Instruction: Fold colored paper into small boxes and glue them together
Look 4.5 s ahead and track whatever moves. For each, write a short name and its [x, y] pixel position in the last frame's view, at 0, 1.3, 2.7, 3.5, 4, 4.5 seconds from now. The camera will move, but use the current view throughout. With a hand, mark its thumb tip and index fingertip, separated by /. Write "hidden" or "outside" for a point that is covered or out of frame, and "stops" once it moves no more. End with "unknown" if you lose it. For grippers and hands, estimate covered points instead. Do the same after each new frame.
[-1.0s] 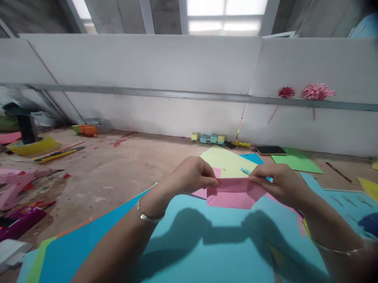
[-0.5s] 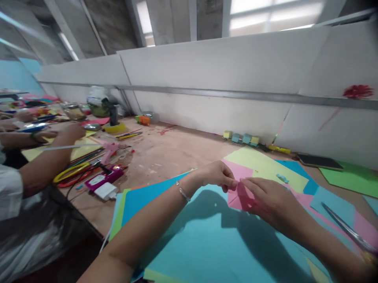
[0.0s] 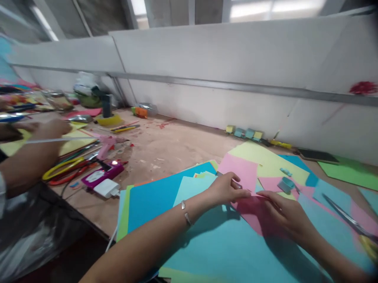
creased pink origami paper: [256, 214] [285, 249] [259, 237] [258, 237] [266, 240] [277, 240]
left hand: [253, 196]/[242, 184] [250, 208]/[259, 213] [245, 215]/[242, 216] [243, 211]/[240, 219] [226, 202]/[234, 216] [252, 217]/[238, 218]
right hand: [264, 200]/[256, 197] [277, 223]/[289, 230] [269, 223]/[270, 235] [271, 227]/[271, 237] unknown

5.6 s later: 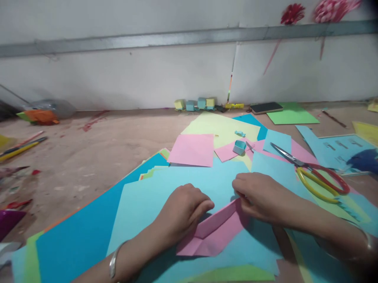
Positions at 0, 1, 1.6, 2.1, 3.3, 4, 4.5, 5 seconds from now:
creased pink origami paper: [216, 231] [216, 217] [212, 223] [211, 224] [214, 211] [213, 181] [195, 187] [206, 198]
left hand: [212, 201]/[207, 215] [204, 206]/[204, 214] [198, 211]/[203, 214] [196, 215]/[197, 216] [196, 199]/[198, 205] [179, 163]/[179, 167] [202, 185]/[199, 187] [201, 197]/[199, 202]
right hand: [246, 197]/[246, 201] [234, 200]/[236, 209] [234, 205]/[239, 216] [227, 207]/[233, 214] [236, 193]/[243, 203] [233, 181]/[239, 189] [217, 209]/[224, 225] [222, 195]/[215, 196]

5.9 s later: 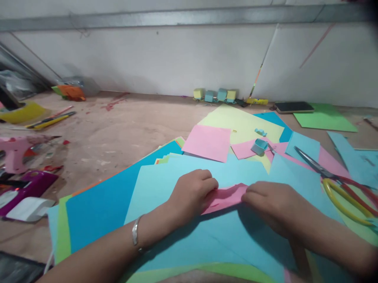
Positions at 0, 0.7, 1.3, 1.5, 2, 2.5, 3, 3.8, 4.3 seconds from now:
creased pink origami paper: [220, 200] [227, 205] [228, 205] [227, 209] [220, 202] [212, 201] [229, 204] [222, 207] [229, 174]
left hand: [212, 188]/[212, 193] [216, 196]/[218, 198] [219, 197]/[217, 200] [218, 196]/[216, 201] [200, 198]/[196, 205] [177, 198]/[178, 202] [227, 204]/[221, 205] [211, 191]/[215, 189] [220, 169]/[221, 156]
right hand: [250, 196]/[251, 205] [241, 186]/[243, 194] [253, 183]/[255, 193] [236, 192]/[241, 198] [241, 191]/[244, 198] [242, 192]/[243, 198] [238, 193]/[240, 198] [241, 188]/[241, 200] [249, 182]/[244, 184]

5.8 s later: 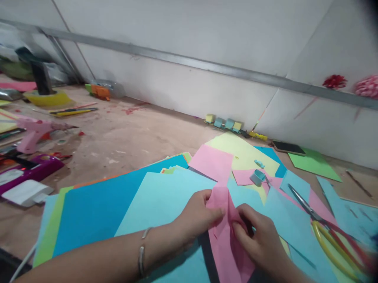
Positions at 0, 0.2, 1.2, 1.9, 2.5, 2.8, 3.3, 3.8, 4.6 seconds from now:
creased pink origami paper: [227, 237] [226, 238] [234, 234] [234, 242] [232, 246] [236, 251] [242, 248] [239, 248] [235, 254]
left hand: [227, 216]/[228, 209] [223, 214]/[226, 206] [226, 218]/[228, 212] [224, 215]/[228, 216] [218, 215]/[227, 216] [221, 218]/[232, 222] [226, 219]/[233, 197] [226, 218]/[229, 201] [228, 229]/[235, 222]
right hand: [238, 219]/[242, 231] [236, 227]/[229, 227] [243, 209]/[237, 213] [237, 216]/[236, 223] [238, 224]/[237, 225] [242, 223]/[237, 226] [244, 222]/[238, 223] [243, 223]/[240, 226] [238, 220]/[235, 225]

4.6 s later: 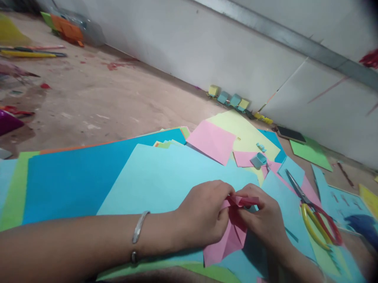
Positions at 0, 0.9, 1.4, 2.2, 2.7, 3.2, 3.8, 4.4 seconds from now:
creased pink origami paper: [231, 232] [241, 235] [226, 236] [231, 218] [229, 221] [235, 222] [239, 216] [242, 218]
left hand: [225, 209]/[233, 203] [233, 191]/[228, 205] [232, 194]/[234, 198] [234, 188]/[228, 191] [242, 216]/[248, 208] [249, 243]/[240, 182] [242, 201]/[235, 196] [242, 212]/[236, 200]
right hand: [237, 201]/[233, 205] [233, 205]/[231, 207] [231, 206]/[230, 203] [242, 197]/[238, 201] [247, 197]/[240, 197] [251, 204]/[245, 208] [255, 199]/[247, 203] [250, 198]/[245, 196]

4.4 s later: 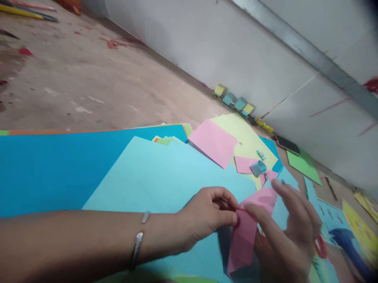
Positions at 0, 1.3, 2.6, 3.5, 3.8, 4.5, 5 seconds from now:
creased pink origami paper: [245, 230] [245, 250] [246, 257] [229, 263] [214, 256] [216, 240] [220, 237]
left hand: [245, 225]/[238, 210] [243, 228]/[237, 218] [243, 217]/[248, 226] [223, 219]/[231, 219] [222, 213]/[222, 219] [213, 210]/[228, 216] [231, 206]/[233, 203]
right hand: [253, 209]/[249, 207] [260, 215]/[253, 194] [249, 215]/[271, 183] [250, 218]/[259, 198] [238, 225]/[241, 188] [236, 215]/[233, 223] [243, 203]/[236, 205]

